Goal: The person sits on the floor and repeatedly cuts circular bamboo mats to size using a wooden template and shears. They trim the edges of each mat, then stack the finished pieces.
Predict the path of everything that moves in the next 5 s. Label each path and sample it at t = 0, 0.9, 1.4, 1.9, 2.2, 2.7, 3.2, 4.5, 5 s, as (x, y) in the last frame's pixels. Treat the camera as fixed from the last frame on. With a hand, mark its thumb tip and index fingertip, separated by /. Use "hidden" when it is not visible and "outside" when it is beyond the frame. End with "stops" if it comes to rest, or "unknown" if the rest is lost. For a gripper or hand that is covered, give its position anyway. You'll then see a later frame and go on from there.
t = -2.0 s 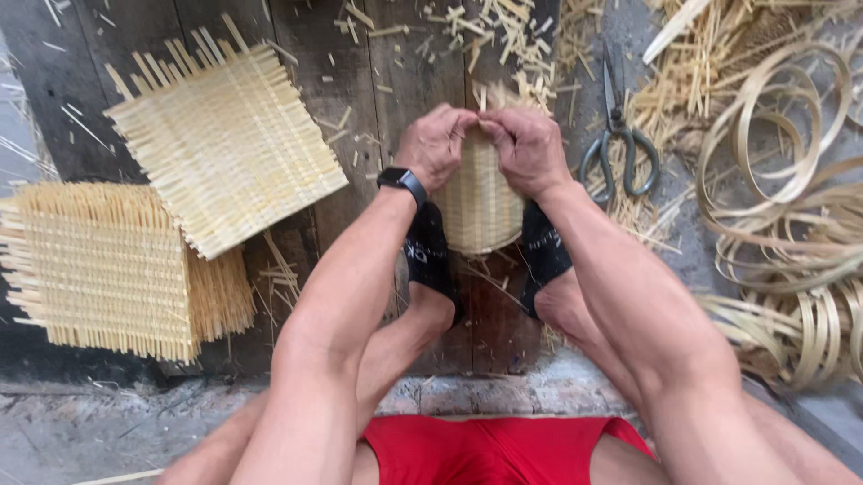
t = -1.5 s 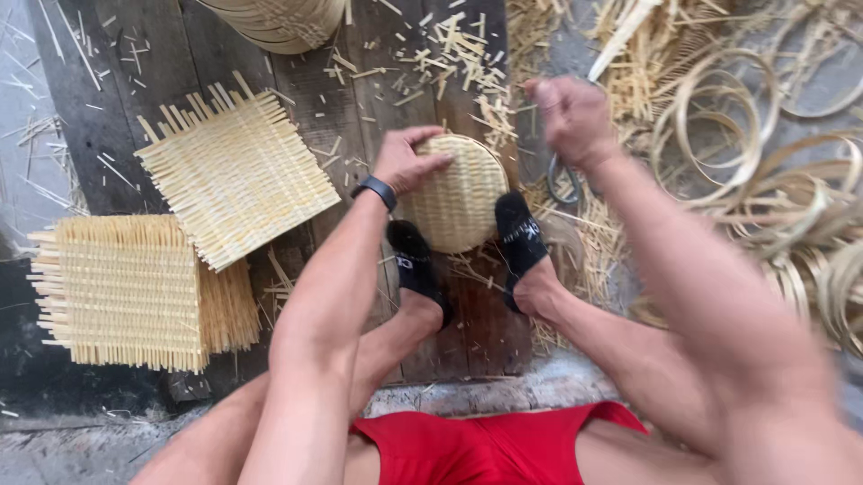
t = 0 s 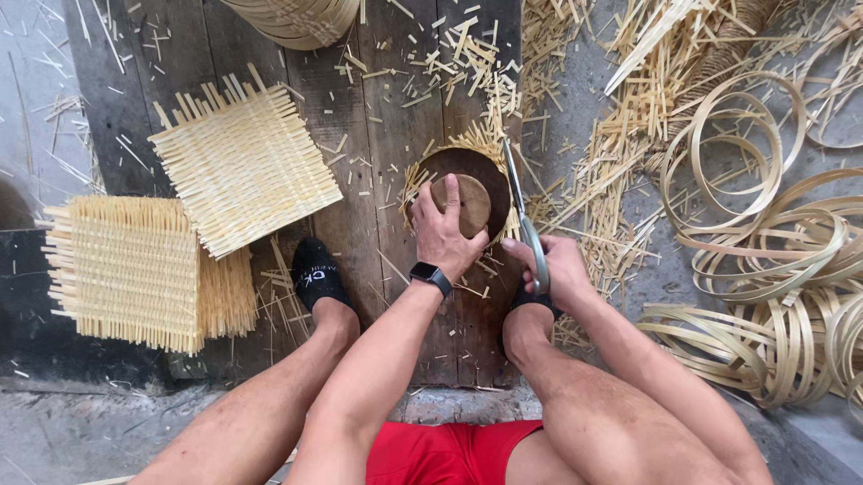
large metal shears: (526, 226) (603, 229) (535, 218) (526, 202) (571, 228) (534, 224) (554, 210) (547, 185) (556, 184)
left hand: (484, 233)/(451, 172) (450, 235)/(480, 187) (454, 232)/(465, 182) (446, 241)/(471, 202) (452, 240)/(477, 207) (460, 241)/(473, 217) (502, 220)/(448, 163) (492, 231)/(483, 164) (471, 246)/(496, 183)
right hand: (507, 247)/(516, 256) (574, 245)/(586, 243) (514, 237)/(526, 254) (510, 226)/(529, 242) (556, 252)/(586, 252) (523, 247)/(534, 265) (553, 239)/(591, 223) (581, 195)/(592, 188) (572, 192)/(595, 188)

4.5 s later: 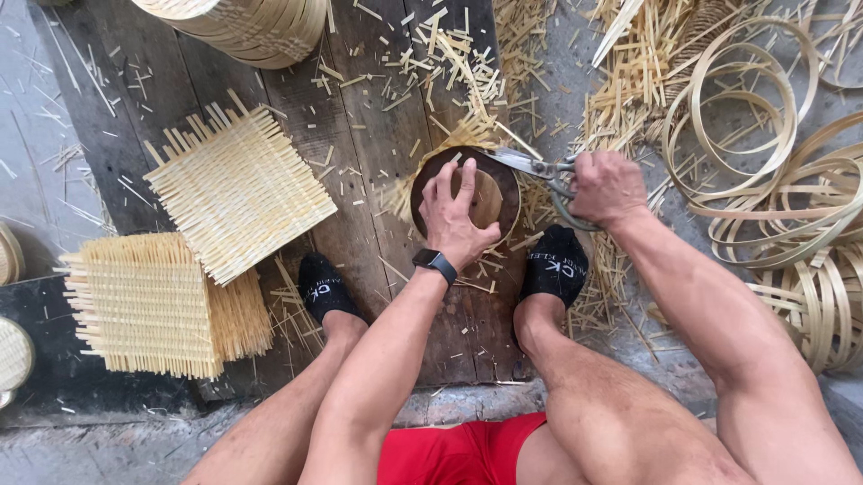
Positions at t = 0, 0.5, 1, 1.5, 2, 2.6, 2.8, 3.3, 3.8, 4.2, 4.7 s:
large metal shears: (545, 170) (554, 167) (535, 157) (557, 156) (551, 167) (530, 160) (540, 165) (547, 168) (629, 108) (635, 217) (594, 138)
left hand: (492, 225)/(472, 158) (472, 243)/(489, 176) (497, 235)/(484, 169) (479, 249)/(493, 185) (492, 245)/(478, 173) (472, 248)/(496, 183) (495, 241)/(479, 171) (476, 250)/(495, 188) (490, 232)/(475, 168) (491, 217)/(447, 171) (465, 159)/(453, 147)
right hand: (581, 175)/(592, 167) (571, 174)/(595, 166) (563, 176)/(585, 153) (574, 181)/(605, 148) (582, 173)/(601, 171) (569, 173)/(584, 157) (582, 172)/(592, 165) (573, 179)/(603, 162) (620, 129)/(642, 143) (639, 236)/(666, 224) (571, 188)/(612, 168)

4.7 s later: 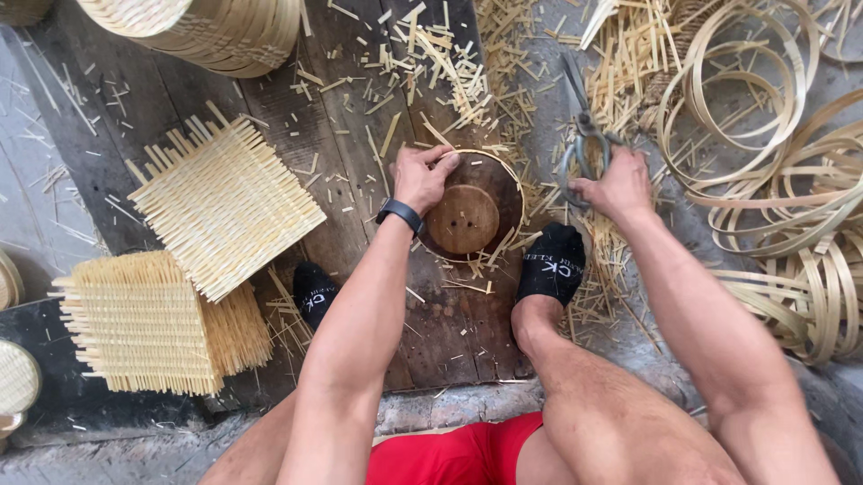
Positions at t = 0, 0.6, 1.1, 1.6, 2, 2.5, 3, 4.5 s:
round wooden template with handle: (468, 209) (468, 209) (468, 208) (464, 200) (499, 211) (523, 231) (510, 254) (508, 255)
round woven bamboo mat with rim: (468, 205) (475, 206) (470, 209) (466, 203) (480, 206) (431, 199) (417, 186) outside
left hand: (455, 157)/(442, 145) (454, 152)/(435, 139) (420, 203)/(416, 203) (447, 240)/(447, 233) (459, 234)/(448, 203) (380, 162)/(390, 182) (438, 243)/(449, 219) (190, 29)/outside
right hand: (565, 181)/(606, 158) (517, 190)/(526, 187) (520, 204)/(522, 204) (513, 216)/(514, 218) (487, 221)/(520, 179) (549, 247)/(531, 201) (541, 267)/(524, 220) (551, 261)/(532, 226)

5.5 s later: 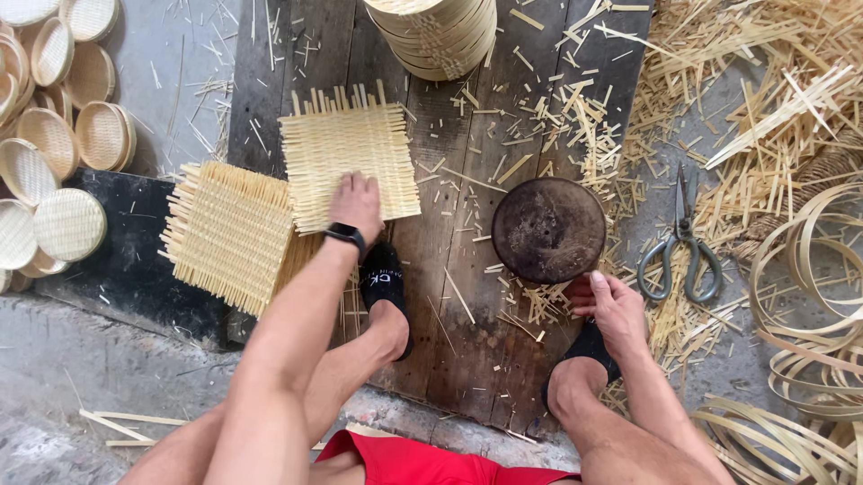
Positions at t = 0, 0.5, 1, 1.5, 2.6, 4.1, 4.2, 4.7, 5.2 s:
woven bamboo mat: (351, 162) (383, 155) (519, 210) (550, 226) stops
bamboo hoop: hidden hidden hidden hidden (780, 228) (546, 229) stops
left hand: (373, 210)/(371, 172) (383, 174)/(383, 153) (521, 252)/(526, 248) (498, 223)/(490, 212) (580, 206)/(579, 161) (492, 209)/(487, 203) stops
right hand: (594, 272)/(581, 278) (603, 276)/(587, 279) (647, 256)/(609, 256) (593, 243)/(602, 237) outside/(859, 278) (606, 233)/(614, 222) stops

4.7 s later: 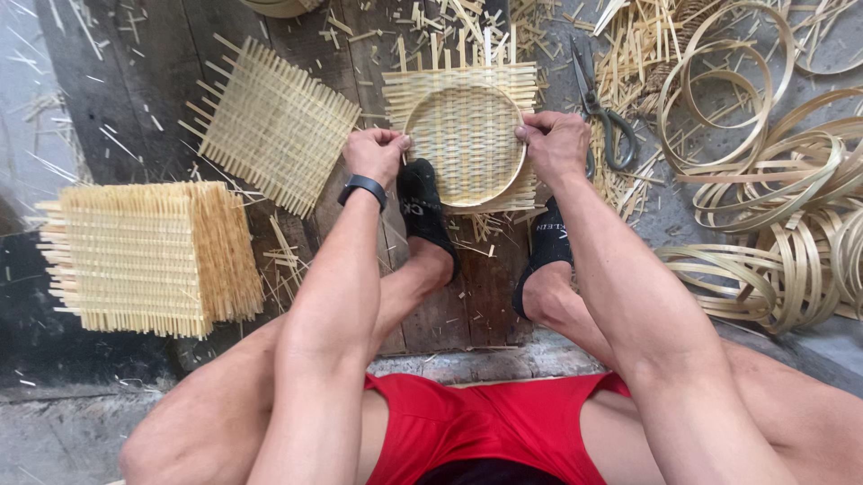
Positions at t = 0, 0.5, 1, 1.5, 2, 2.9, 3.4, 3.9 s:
large metal shears: (592, 108) (592, 108) (592, 108) (592, 108) (592, 108) (587, 111) (594, 158) (583, 174)
woven bamboo mat: (461, 137) (461, 137) (484, 126) (479, 136) (467, 152) (478, 154) (478, 147) (471, 150)
bamboo hoop: (464, 145) (463, 145) (476, 143) (471, 147) (467, 153) (477, 165) (478, 152) (471, 156)
left hand: (406, 138)/(400, 139) (408, 141)/(403, 142) (465, 88)/(467, 79) (462, 89)/(465, 84) (457, 90)/(457, 96) (480, 217)/(481, 188) (505, 176)/(478, 107) (506, 176)/(459, 117)
right hand: (520, 129)/(524, 114) (522, 128)/(526, 115) (439, 213)/(436, 148) (439, 194)/(430, 156) (475, 88)/(478, 96) (588, 168)/(605, 149) (594, 178)/(592, 161) (570, 197)/(609, 176)

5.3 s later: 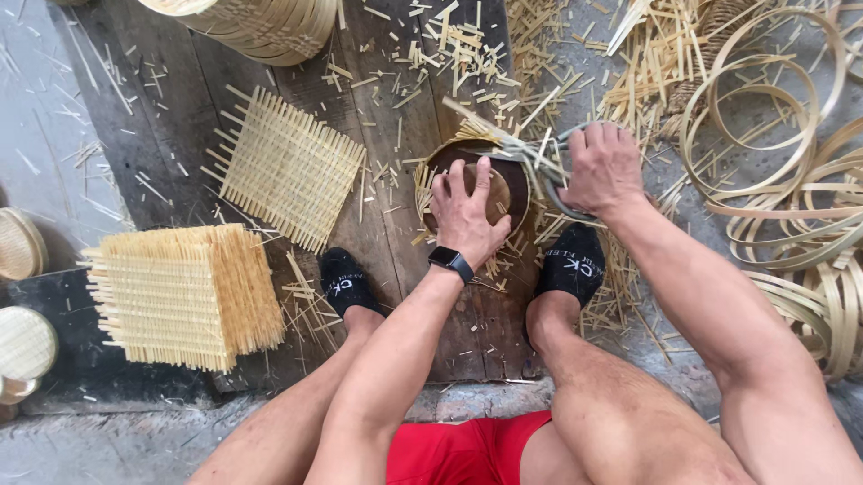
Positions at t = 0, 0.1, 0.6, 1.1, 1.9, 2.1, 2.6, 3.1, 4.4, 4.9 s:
large metal shears: (539, 159) (550, 156) (557, 158) (557, 158) (556, 157) (547, 155) (562, 156) (566, 158) (621, 109) (621, 109)
round wooden template with handle: (476, 191) (472, 190) (470, 193) (467, 196) (474, 192) (480, 194) (479, 196) (482, 201) (488, 215) (488, 215)
woven bamboo mat: (476, 191) (472, 190) (470, 193) (467, 194) (474, 192) (480, 194) (479, 196) (482, 201) (490, 216) (486, 214)
bamboo hoop: (476, 193) (472, 190) (470, 193) (467, 194) (474, 192) (480, 194) (479, 196) (482, 201) (490, 216) (486, 214)
left hand: (506, 221)/(485, 156) (499, 224)/(490, 159) (507, 232)/(475, 159) (506, 220)/(483, 165) (508, 224)/(468, 157) (503, 228)/(484, 160) (492, 240)/(493, 167) (485, 244)/(510, 179) (490, 161)/(482, 159) (446, 143)/(437, 131)
right hand: (573, 164)/(593, 150) (583, 156)/(599, 160) (589, 159)/(610, 159) (579, 168)/(607, 158) (588, 155)/(603, 148) (591, 161)/(597, 137) (593, 152)/(613, 156) (604, 162)/(611, 152) (532, 194)/(535, 195) (535, 201)/(547, 195)

